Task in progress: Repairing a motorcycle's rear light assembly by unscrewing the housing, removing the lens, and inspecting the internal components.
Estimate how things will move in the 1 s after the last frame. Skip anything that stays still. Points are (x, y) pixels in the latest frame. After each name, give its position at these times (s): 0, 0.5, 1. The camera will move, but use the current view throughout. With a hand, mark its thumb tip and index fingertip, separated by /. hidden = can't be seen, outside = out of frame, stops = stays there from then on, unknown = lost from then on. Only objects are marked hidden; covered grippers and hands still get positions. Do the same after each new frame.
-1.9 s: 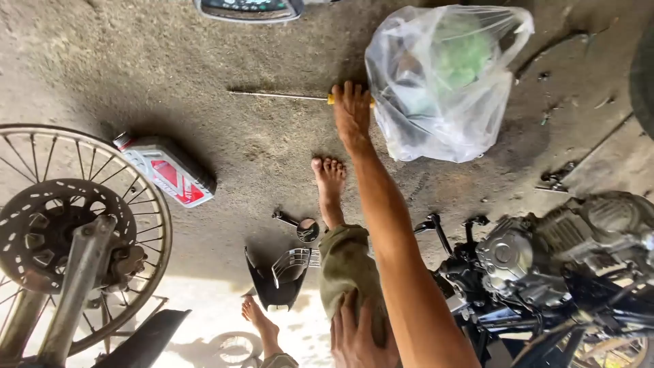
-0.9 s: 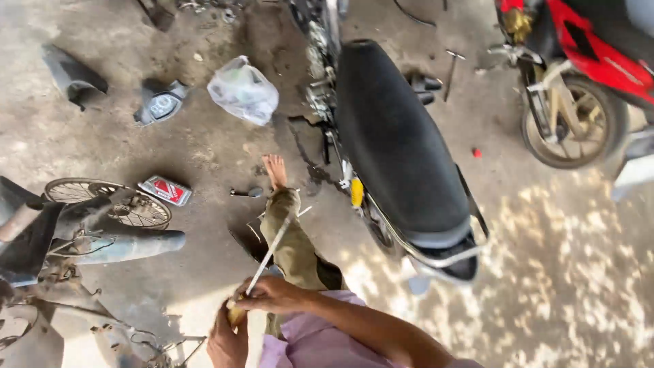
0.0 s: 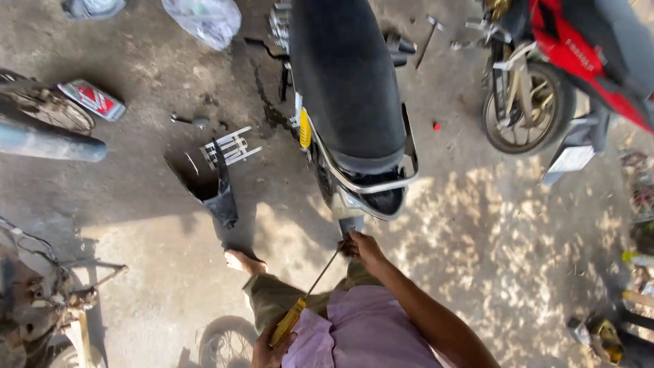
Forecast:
long yellow-handled screwdriver: (308, 295) (394, 286) (374, 269)
left hand: (295, 332)/(288, 313) (417, 327)/(393, 315) (390, 306)/(376, 302)
right hand: (350, 229)/(342, 239) (368, 223)/(360, 222) (363, 218)/(357, 217)

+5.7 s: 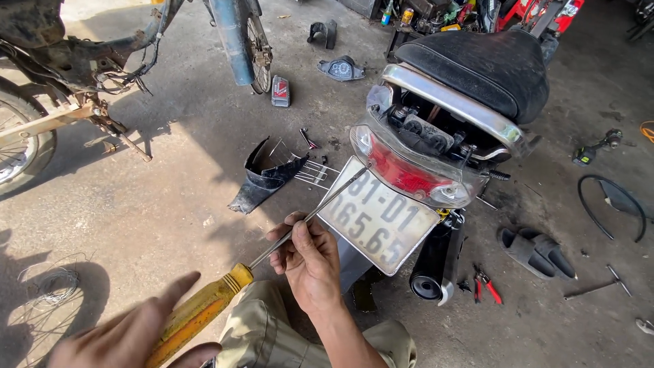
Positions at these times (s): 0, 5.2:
long yellow-handled screwdriver: (261, 258) (307, 224)
right hand: (300, 226)/(286, 223) (317, 216)/(303, 209)

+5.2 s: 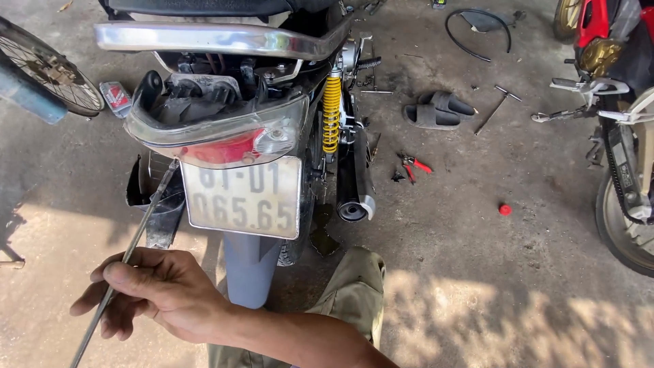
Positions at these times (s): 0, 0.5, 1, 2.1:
long yellow-handled screwdriver: (110, 291) (111, 289) (94, 358) (129, 360)
right hand: (118, 273)/(91, 278) (115, 273)/(99, 283) (104, 282)/(89, 280) (166, 239)/(144, 216)

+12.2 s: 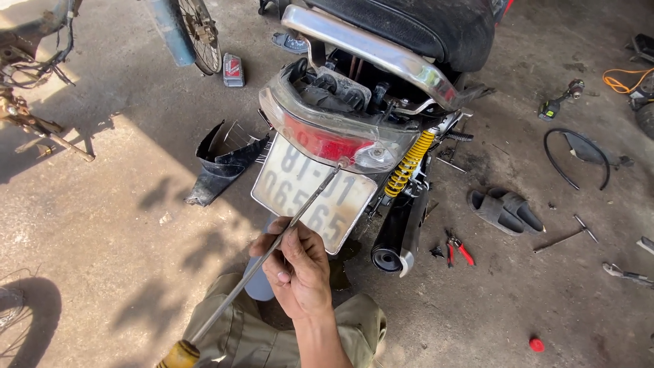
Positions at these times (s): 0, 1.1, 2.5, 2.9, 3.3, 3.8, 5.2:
long yellow-handled screwdriver: (227, 302) (250, 303) (149, 242) (184, 295) hidden hidden (215, 276)
small metal screw: (340, 164) (340, 164) (332, 147) (330, 200) (367, 156) hidden hidden
right hand: (292, 234)/(271, 233) (311, 224)/(299, 221) (344, 158)/(338, 164) (367, 186)/(344, 178) (423, 99)/(368, 139) (423, 103)/(388, 141) (430, 133)/(419, 131)

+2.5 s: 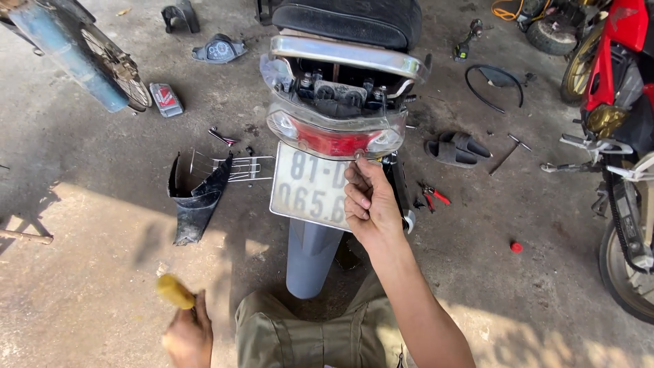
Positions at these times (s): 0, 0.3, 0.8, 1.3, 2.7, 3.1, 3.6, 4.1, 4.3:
long yellow-handled screwdriver: (180, 298) (218, 334) hidden hidden (249, 304) stops
small metal screw: (359, 155) (371, 198) (394, 154) hidden hidden hidden hidden hidden hidden
left hand: (205, 296)/(203, 317) (221, 310)/(212, 316) (245, 107)/(240, 105) (278, 75)/(282, 87) (393, 135)/(405, 110) (402, 149)/(407, 123) (405, 137)/(406, 124) (403, 159)/(409, 138) (329, 160)/(308, 129)
right hand: (360, 160)/(357, 166) (388, 176)/(364, 176) (418, 96)/(378, 139) (413, 97)/(390, 134) (417, 117)/(407, 117) (414, 110)/(413, 111) (415, 107)/(410, 116) (409, 118)/(407, 126) (422, 129)/(431, 108)

